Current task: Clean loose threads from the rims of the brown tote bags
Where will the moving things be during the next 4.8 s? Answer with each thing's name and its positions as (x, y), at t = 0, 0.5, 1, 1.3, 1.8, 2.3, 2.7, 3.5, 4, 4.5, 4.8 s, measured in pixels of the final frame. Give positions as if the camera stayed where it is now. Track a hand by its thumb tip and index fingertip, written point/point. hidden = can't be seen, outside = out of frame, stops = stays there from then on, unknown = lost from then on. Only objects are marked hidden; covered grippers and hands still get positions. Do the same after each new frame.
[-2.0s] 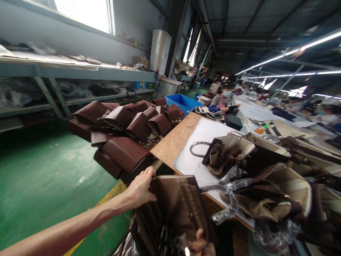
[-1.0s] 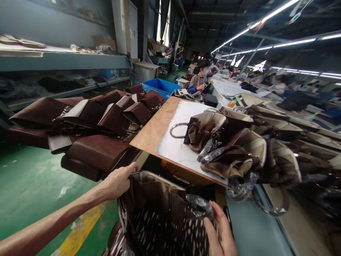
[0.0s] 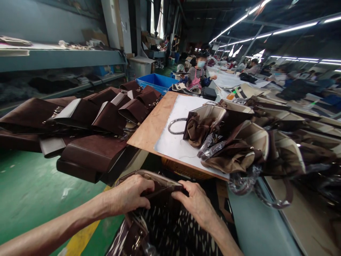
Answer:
brown tote bag: (152, 213) (153, 212) (152, 211) (151, 209) (151, 209) (151, 206) (156, 201) (156, 202) (156, 203) (154, 202) (152, 202)
left hand: (147, 203)/(146, 199) (151, 197)/(147, 205) (145, 188)/(143, 193) (144, 182)/(144, 187) (144, 178)/(143, 183) (144, 175)/(142, 180) (147, 172)/(145, 174) (149, 169)/(148, 170) stops
right hand: (175, 193)/(176, 194) (176, 187)/(175, 190) (166, 186)/(165, 175) (168, 182)/(167, 185) (164, 182)/(166, 187) (171, 181)/(178, 190) (177, 178)/(184, 186) (174, 187)/(173, 174) (172, 177)/(176, 183) (168, 174)/(171, 178) (163, 171)/(165, 175)

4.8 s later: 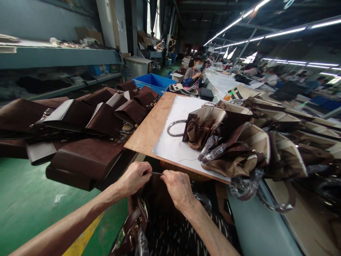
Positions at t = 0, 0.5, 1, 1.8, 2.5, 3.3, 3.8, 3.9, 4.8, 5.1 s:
brown tote bag: (152, 212) (152, 211) (153, 213) (156, 216) (159, 218) (159, 229) (160, 226) (160, 226) (156, 225) (155, 223)
left hand: (146, 176)/(147, 178) (148, 175)/(148, 178) (148, 176)/(148, 179) (149, 178)/(149, 181) (140, 182)/(149, 181) (151, 188)/(152, 191) (154, 185)/(150, 187) (154, 186)/(150, 187) (151, 179)/(151, 186) (144, 208)/(147, 176)
right hand: (163, 177)/(165, 181) (161, 177)/(161, 179) (160, 176)/(162, 180) (174, 182)/(176, 187) (168, 184)/(173, 190) (166, 188)/(169, 187) (163, 184)/(166, 185) (162, 184)/(164, 185) (154, 182)/(157, 182) (161, 180)/(158, 180)

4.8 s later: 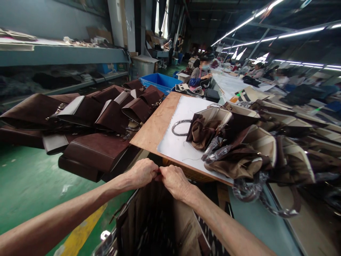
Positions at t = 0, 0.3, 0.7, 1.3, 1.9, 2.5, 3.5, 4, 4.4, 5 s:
brown tote bag: (159, 217) (158, 217) (160, 207) (160, 208) (160, 206) (165, 209) (166, 209) (165, 211) (166, 216) (170, 225)
left hand: (155, 175)/(155, 181) (148, 200)/(152, 171) (136, 178)/(146, 174) (144, 178)/(150, 176) (147, 173)/(150, 175) (155, 172)/(155, 175) (165, 175)/(164, 177) (149, 171)/(144, 177) (147, 174)/(143, 179) (146, 183)/(149, 180)
right hand: (158, 178)/(161, 178) (165, 176)/(161, 176) (175, 172)/(174, 172) (178, 180)/(179, 183) (177, 179)/(183, 182) (178, 180)/(183, 185) (176, 177)/(178, 182) (176, 178)/(179, 183) (181, 180)/(184, 187) (192, 190)/(193, 195)

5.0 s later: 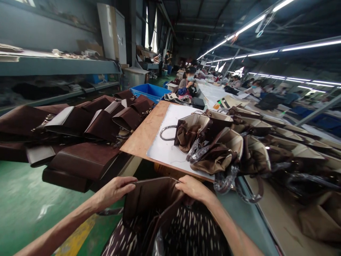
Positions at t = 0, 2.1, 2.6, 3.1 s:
brown tote bag: (152, 211) (108, 131) stops
brown tote bag: (192, 132) (192, 132) (193, 131) (178, 130)
left hand: (134, 184)/(138, 182) (155, 153)/(153, 153) (177, 129)/(180, 119) (173, 125)/(172, 123)

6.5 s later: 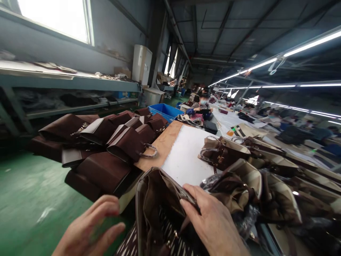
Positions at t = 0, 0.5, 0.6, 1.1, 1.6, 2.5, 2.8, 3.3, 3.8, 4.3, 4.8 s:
brown tote bag: (165, 213) (166, 221) (166, 221) (167, 225) (163, 238) (161, 233) (161, 233) (161, 234) (159, 233) (159, 235) (158, 232)
left hand: (126, 226)/(121, 220) (157, 184)/(165, 183) (158, 183)/(165, 183) (164, 184)/(168, 186) (158, 209)/(154, 209) (161, 202)/(156, 203) (160, 199)/(156, 202) stops
right hand: (185, 201)/(181, 189) (187, 206)/(181, 194) (186, 206)/(180, 195) (187, 211)/(182, 206) (183, 219)/(179, 218) (182, 214)/(181, 213) (182, 212)/(181, 215) (182, 209)/(181, 216) (172, 213)/(174, 205) (177, 207)/(176, 211) (171, 203)/(170, 206)

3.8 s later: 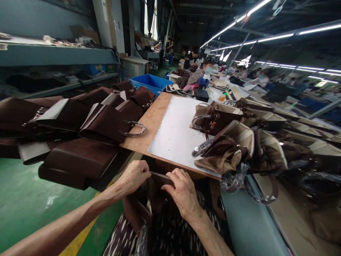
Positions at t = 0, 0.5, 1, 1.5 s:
right hand: (164, 185)/(165, 178) (168, 179)/(168, 183) (162, 177)/(161, 179) (161, 175)/(163, 181)

